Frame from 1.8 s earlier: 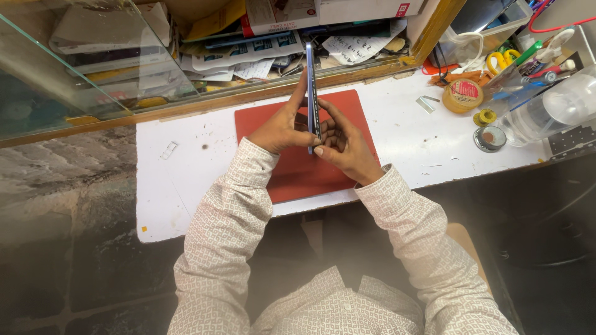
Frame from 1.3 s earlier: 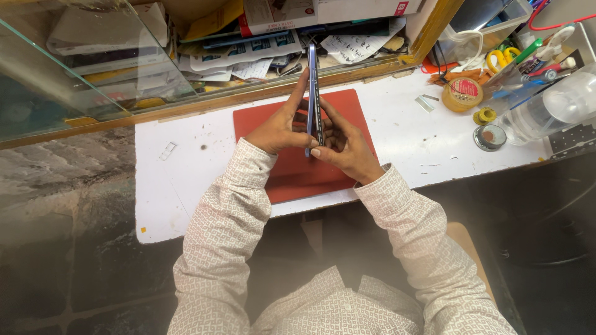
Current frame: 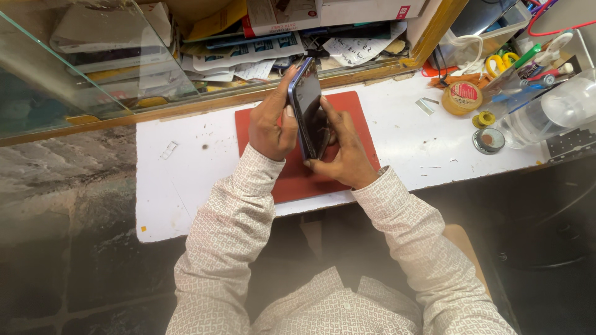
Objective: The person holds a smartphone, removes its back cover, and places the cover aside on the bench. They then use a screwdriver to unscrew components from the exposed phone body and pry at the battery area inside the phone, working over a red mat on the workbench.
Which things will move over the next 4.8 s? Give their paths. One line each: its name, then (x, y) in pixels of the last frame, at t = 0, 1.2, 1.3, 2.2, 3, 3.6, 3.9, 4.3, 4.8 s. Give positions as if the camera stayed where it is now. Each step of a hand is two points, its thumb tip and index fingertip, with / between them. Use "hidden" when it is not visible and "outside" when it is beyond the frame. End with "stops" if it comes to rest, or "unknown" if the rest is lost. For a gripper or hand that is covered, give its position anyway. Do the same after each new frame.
smartphone body with exposed battery: (310, 108) (310, 113) (311, 114) (297, 129) (308, 106) (302, 109) (312, 99) (319, 100) (325, 96)
blue phone back cover: (300, 110) (304, 110) (304, 111) (293, 126) (297, 109) (292, 114) (292, 112) (278, 109) (253, 116)
left hand: (288, 106)/(290, 65) (280, 111)/(288, 95) (282, 114)/(292, 92) (270, 113)/(269, 110) (312, 132)/(307, 87) (307, 117)/(299, 81) (292, 106)/(300, 90) (254, 91)/(292, 93) (225, 95)/(267, 90)
right hand: (308, 164)/(325, 98) (309, 156)/(333, 97) (310, 156)/(332, 97) (310, 156)/(319, 110) (308, 162)/(326, 96) (317, 161)/(319, 106) (326, 150)/(320, 107) (341, 136)/(320, 105) (359, 118)/(321, 114)

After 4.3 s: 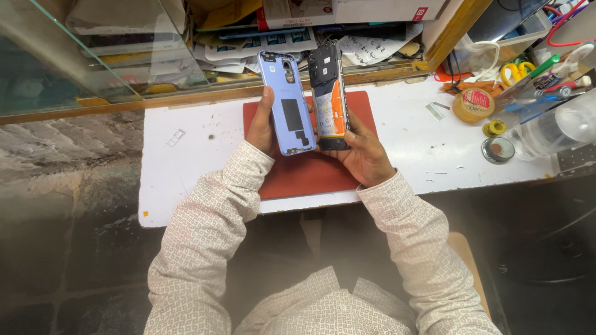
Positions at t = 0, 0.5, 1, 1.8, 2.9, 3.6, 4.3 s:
smartphone body with exposed battery: (329, 97) (335, 94) (336, 97) (327, 106) (325, 111) (319, 123) (322, 127)
blue phone back cover: (287, 103) (261, 109) (202, 150) (216, 146) (199, 142) stops
left hand: (264, 84)/(302, 89) (235, 85)/(277, 84) (191, 128)/(202, 132) (216, 168)/(192, 147) (226, 174)/(194, 139) (239, 152)/(217, 116) (289, 116)/(280, 104)
right hand: (349, 134)/(329, 103) (367, 118)/(330, 111) (369, 120)/(328, 112) (361, 131)/(328, 115) (360, 131)/(328, 120) (359, 133)/(322, 122) (364, 125)/(354, 110)

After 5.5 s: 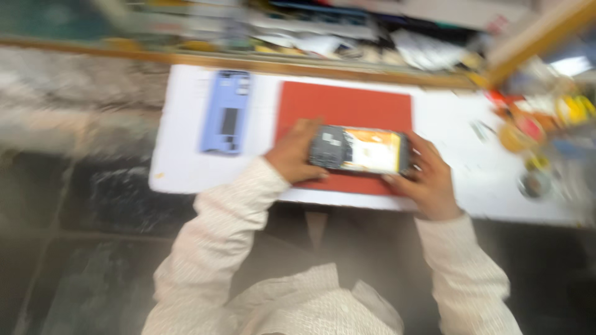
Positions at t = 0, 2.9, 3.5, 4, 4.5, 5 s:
left hand: (328, 178)/(324, 117) (315, 174)/(311, 120) (316, 175)/(314, 122) (321, 179)/(321, 121) stops

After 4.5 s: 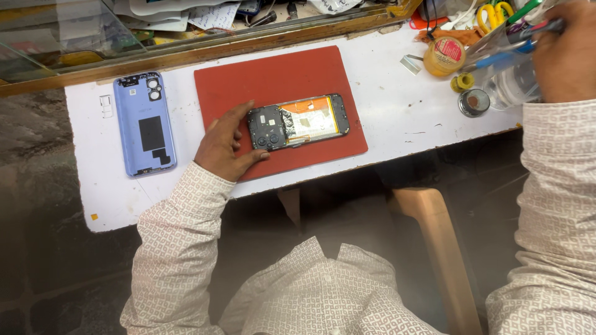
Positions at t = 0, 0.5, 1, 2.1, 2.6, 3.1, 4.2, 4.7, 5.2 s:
grey precision screwdriver: (538, 28) (552, 20) (573, 23) (531, 52) (478, 72) (484, 77) (472, 74) (565, 73) (541, 81)
small metal nippers: hidden hidden (560, 43) (502, 64) (441, 77) (445, 80) (423, 78) (418, 81) (427, 84)
left hand: (269, 161)/(251, 103) (267, 159)/(251, 105) (268, 159)/(251, 105) (268, 158)/(249, 105) (267, 159)/(249, 107) (326, 152)/(304, 112) (435, 59)/(441, 55) (450, 62)/(434, 59) (480, 63)/(444, 48)
right hand: (542, 32)/(546, 23) (574, 20)/(574, 22) (577, 43)/(579, 40) (576, 58)/outside (506, 70)/(531, 64) (510, 78)/(538, 71) (498, 84)/(513, 73) (588, 89)/outside (568, 98)/(595, 86)

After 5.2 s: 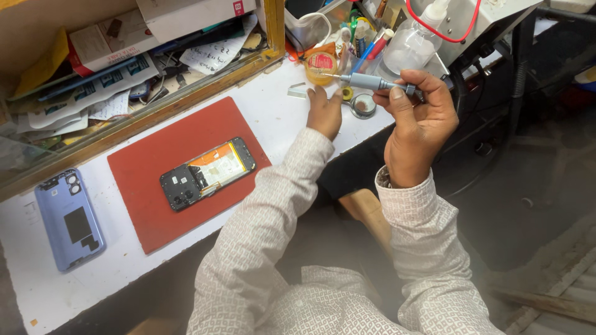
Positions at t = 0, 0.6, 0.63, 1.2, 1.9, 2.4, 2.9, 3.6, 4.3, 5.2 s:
grey precision screwdriver: (369, 82) (296, 137) (292, 140) (263, 150) (243, 134) (196, 170) (193, 177) (300, 138) (202, 177) (177, 187)
left hand: (345, 75)/(320, 70) (201, 200)/(195, 178) (195, 205)/(181, 179) (191, 215)/(161, 176) (189, 216)/(161, 184) (192, 216)/(162, 180) (191, 215)/(162, 181) (187, 216)/(161, 183) (191, 217)/(162, 195) (191, 217)/(162, 194)
right hand: (394, 89)/(407, 74) (305, 137)/(300, 119) (300, 140)/(296, 123) (263, 160)/(262, 139) (241, 154)/(253, 115) (200, 185)/(197, 150) (197, 190)/(191, 160) (289, 148)/(317, 118) (203, 191)/(201, 162) (175, 200)/(168, 181)

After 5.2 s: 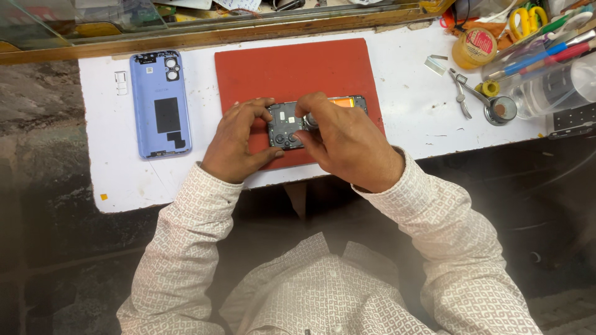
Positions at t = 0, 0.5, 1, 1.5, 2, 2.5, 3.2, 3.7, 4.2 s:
grey precision screwdriver: (309, 122) (305, 134) (316, 119) (311, 128) (315, 127) (323, 128) (316, 127) stops
right hand: (298, 134)/(306, 112) (304, 144)/(296, 126) (300, 133)/(316, 96) (309, 141)/(316, 118) (302, 139)/(321, 116) (311, 134)/(325, 119) (304, 141)/(315, 117) (308, 138)/(310, 112) (303, 142)/(313, 114)

